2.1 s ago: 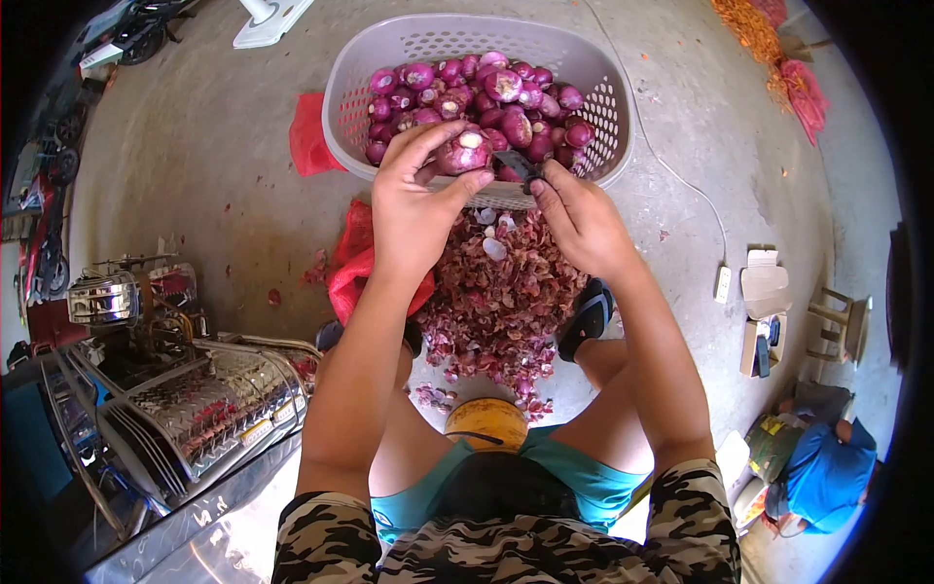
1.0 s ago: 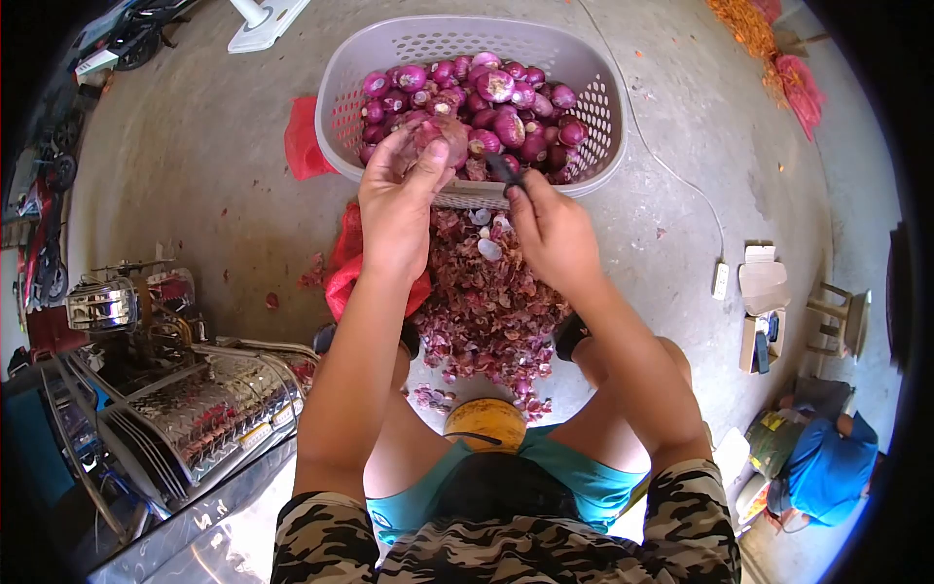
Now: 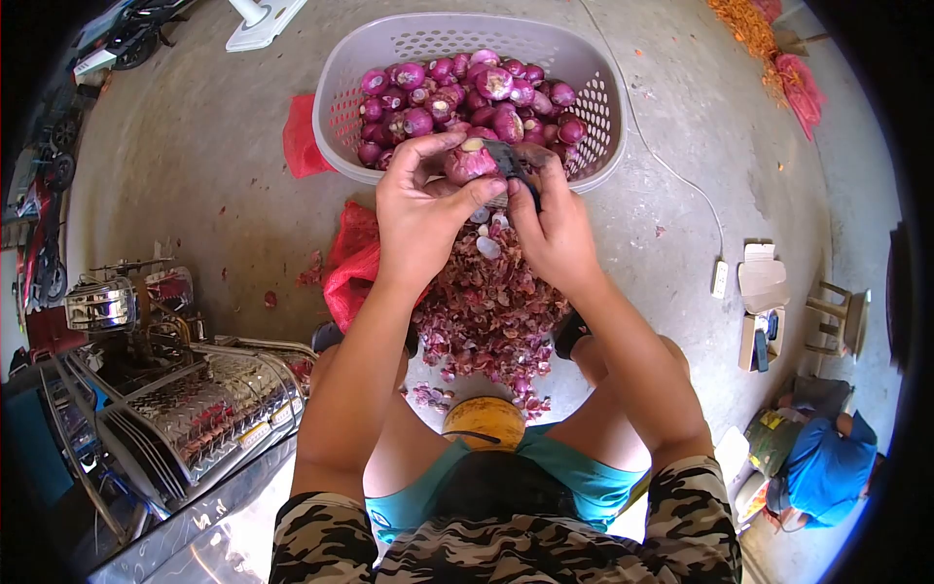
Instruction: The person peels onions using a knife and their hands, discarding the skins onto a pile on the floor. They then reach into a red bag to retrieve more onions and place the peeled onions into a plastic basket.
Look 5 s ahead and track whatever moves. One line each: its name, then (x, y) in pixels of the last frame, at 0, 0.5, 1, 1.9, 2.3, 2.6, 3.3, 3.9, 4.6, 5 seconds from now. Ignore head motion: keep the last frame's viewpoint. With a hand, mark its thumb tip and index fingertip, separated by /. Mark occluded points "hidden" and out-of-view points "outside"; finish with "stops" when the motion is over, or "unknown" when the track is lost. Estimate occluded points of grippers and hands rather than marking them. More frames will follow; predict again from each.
red onion: (470, 162) (471, 163) (478, 162) (490, 175) (496, 189) (492, 190) (492, 190) (484, 170) (483, 180) (471, 170)
blue utility knife: (518, 169) (517, 170) (533, 158) (548, 179) (535, 171) (536, 177) (535, 178) (514, 207) (526, 182) (496, 217)
left hand: (493, 181)/(461, 138) (495, 187)/(465, 139) (495, 187)/(470, 136) (489, 187)/(484, 147) (501, 200)/(495, 159) (499, 201)/(496, 161) (499, 199)/(493, 159) (450, 159)/(471, 143) (466, 177)/(474, 149) (433, 154)/(456, 139)
right hand: (512, 185)/(521, 153) (514, 187)/(524, 152) (527, 175)/(534, 155) (529, 201)/(535, 176) (519, 190)/(527, 170) (520, 189)/(532, 182) (517, 189)/(533, 185) (501, 218)/(527, 214) (506, 201)/(534, 193) (480, 232)/(503, 217)

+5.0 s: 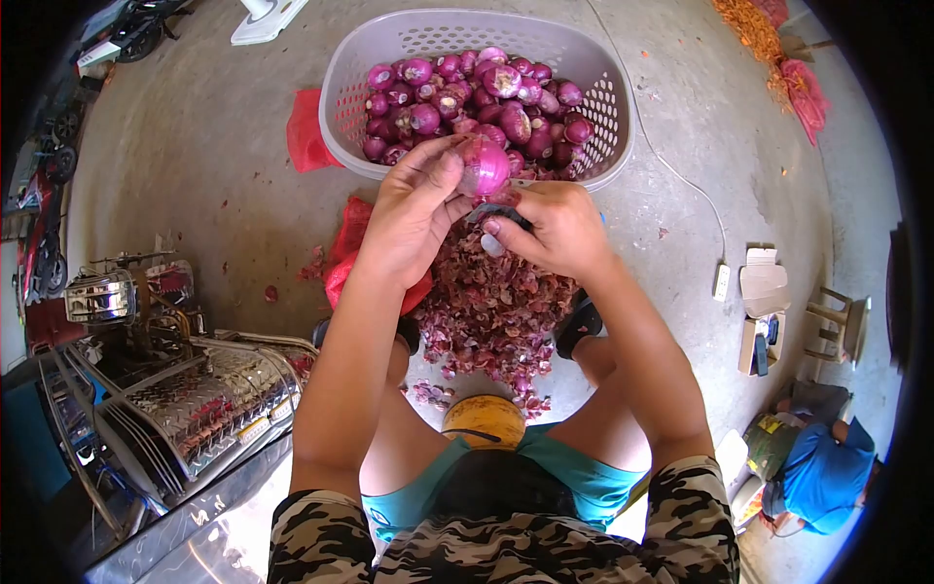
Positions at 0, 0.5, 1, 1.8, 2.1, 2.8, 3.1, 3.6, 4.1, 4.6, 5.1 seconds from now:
red onion: (482, 166) (455, 148) (476, 159) (486, 164) (495, 171) (494, 173) (495, 172) (487, 172) (483, 163) (491, 171) (493, 169)
blue utility knife: (505, 215) (545, 200) (521, 166) (545, 167) (536, 157) (536, 166) (546, 157) (531, 170) (551, 197) (540, 171) (562, 160)
left hand: (443, 149)/(466, 135) (422, 140)/(432, 125) (452, 162)/(457, 140) (463, 166)/(468, 142) (471, 171)/(472, 148) (485, 182)/(473, 150) (480, 177)/(476, 140) (507, 193)/(484, 139) (492, 182)/(467, 130) (502, 187)/(480, 144) (494, 184)/(484, 135)
right hand: (488, 230)/(511, 215) (525, 209)/(553, 203) (513, 192)/(524, 189) (537, 179)/(536, 188) (529, 172)/(529, 168) (526, 188)/(543, 162) (535, 176)/(549, 146) (520, 187)/(530, 161) (544, 164)/(537, 156) (520, 182)/(525, 167) (538, 167)/(546, 155)

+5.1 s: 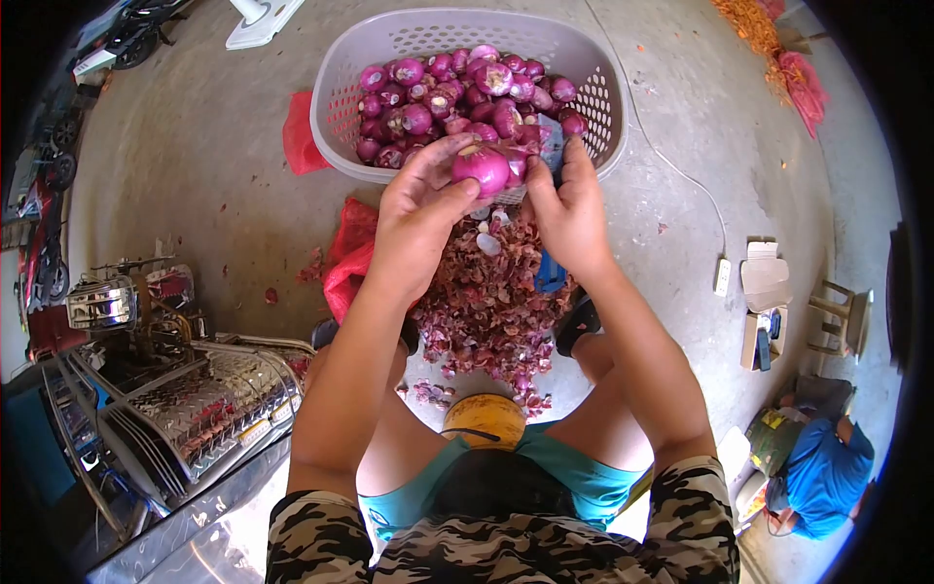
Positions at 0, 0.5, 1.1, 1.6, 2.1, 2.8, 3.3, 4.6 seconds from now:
red onion: (479, 169) (468, 174) (455, 167) (466, 176) (469, 183) (460, 202) (467, 197) (470, 183)
blue utility knife: (550, 158) (558, 163) (566, 160) (501, 184) (503, 181) (514, 182) (505, 180) (520, 167)
left hand: (479, 185)/(469, 135) (475, 181)/(460, 148) (445, 162)/(439, 139) (437, 161)/(460, 156) (447, 169)/(457, 164) (466, 218)/(458, 172) (465, 200)/(456, 166) (458, 187)/(451, 149)
right hand: (526, 165)/(535, 153) (541, 155)/(540, 138) (544, 157)/(547, 144) (498, 206)/(516, 160) (502, 198)/(514, 156) (513, 198)/(522, 166) (499, 202)/(512, 161) (507, 185)/(520, 159)

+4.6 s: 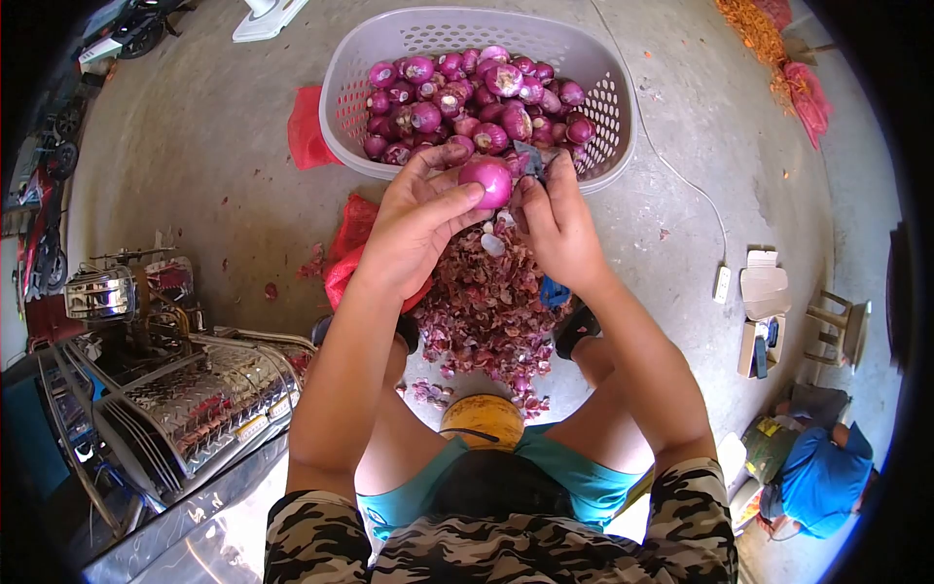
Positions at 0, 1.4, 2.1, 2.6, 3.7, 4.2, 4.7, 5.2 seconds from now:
red onion: (485, 182) (481, 190) (440, 216) (441, 220) (430, 159) hidden hidden hidden
blue utility knife: (533, 168) (548, 184) (535, 243) (547, 185) (546, 175) (523, 222) (472, 152) (516, 145)
left hand: (474, 185)/(466, 148) (475, 199)/(469, 155) (439, 227)/(444, 167) (450, 229)/(449, 183) (445, 162)/(413, 135) (414, 182)/(401, 161) (404, 210)/(398, 185) (408, 204)/(403, 179)
right hand: (519, 186)/(532, 160) (517, 196)/(515, 176) (543, 258)/(550, 242) (538, 212)/(553, 191) (538, 192)/(542, 197) (512, 241)/(524, 220) (457, 168)/(469, 148) (494, 160)/(509, 162)

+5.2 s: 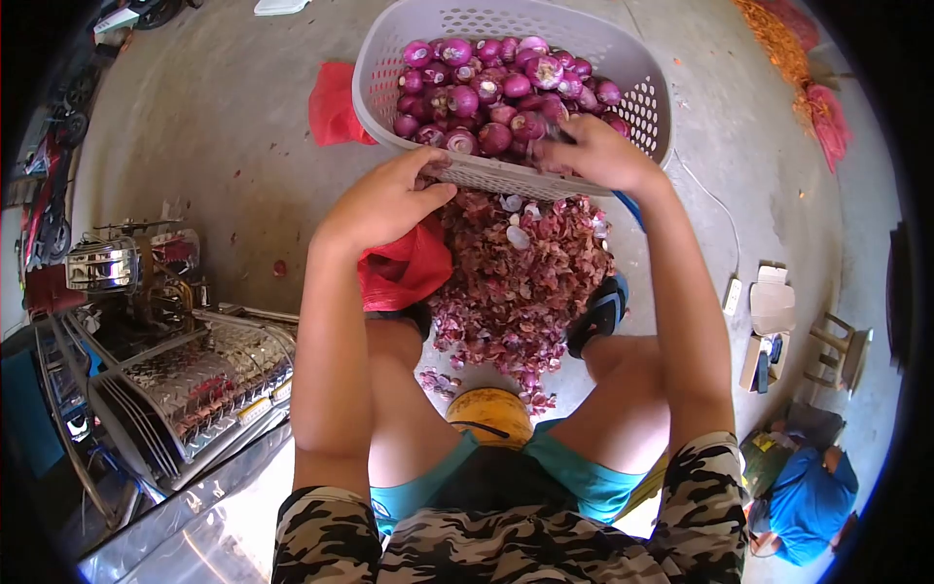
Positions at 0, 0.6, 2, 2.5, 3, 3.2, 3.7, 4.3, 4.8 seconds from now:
blue utility knife: (563, 139) (568, 148) (610, 151) (683, 245) (743, 315) (695, 300) (661, 280) (655, 281) (687, 235)
red mesh bag: (403, 266) (403, 266) (403, 266) (396, 245) (393, 244) (395, 239) (402, 238) (403, 241) (392, 246)
left hand: (450, 188)/(444, 161) (430, 184)/(423, 158) (419, 183)/(415, 156) (402, 296)/(398, 293) (389, 271)/(382, 264) (390, 262)/(386, 252) (400, 254)/(398, 243) (395, 291)/(391, 281) (382, 277)/(392, 265)
right hand: (541, 152)/(553, 156) (564, 165)/(577, 149) (593, 173)/(593, 150) (651, 252)/(654, 233) (778, 272)/(765, 261) (698, 300)/(688, 268) (665, 297)/(656, 291) (657, 299)/(653, 293) (682, 262)/(690, 249)

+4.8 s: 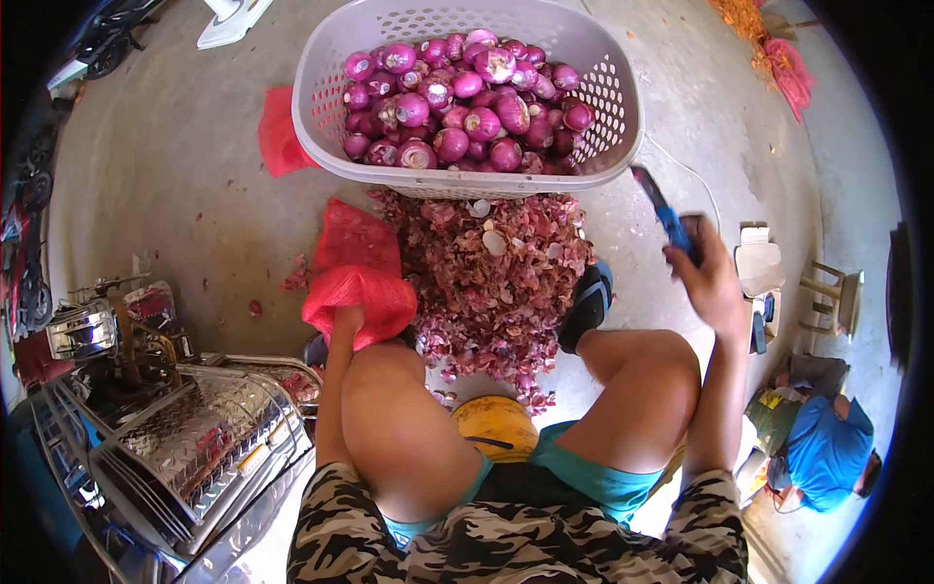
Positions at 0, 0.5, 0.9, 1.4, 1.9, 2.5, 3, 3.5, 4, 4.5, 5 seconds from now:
blue utility knife: (671, 222) (524, 149) (523, 136) (537, 244) (556, 223) (542, 236) (531, 239) (517, 233) (520, 260) (544, 229) (534, 214)
red onion: hidden (346, 314) (343, 277) (387, 260) (483, 245) (492, 251) (493, 247) (492, 232) (473, 212) (469, 207) (500, 249)
red mesh bag: (359, 277) (354, 286) (357, 360) stops
left hand: (357, 306)/(365, 291) (347, 315)/(362, 294) (331, 283)/(342, 255) (385, 248)/(397, 225) (461, 223)/(483, 210) (462, 204)/(506, 202) (462, 201)/(497, 202) (444, 199)/(487, 192) (410, 182)/(458, 169) (450, 189)/(462, 168) (518, 251)/(504, 216)
right hand: (670, 252)/(676, 236) (536, 175)/(544, 172) (542, 154)/(550, 148) (562, 260)/(556, 240) (552, 235)/(548, 242) (511, 266)/(547, 246) (512, 257)/(547, 243) (501, 251)/(525, 259) (517, 250)/(514, 274) (551, 252)/(549, 238) (523, 226)/(524, 231)

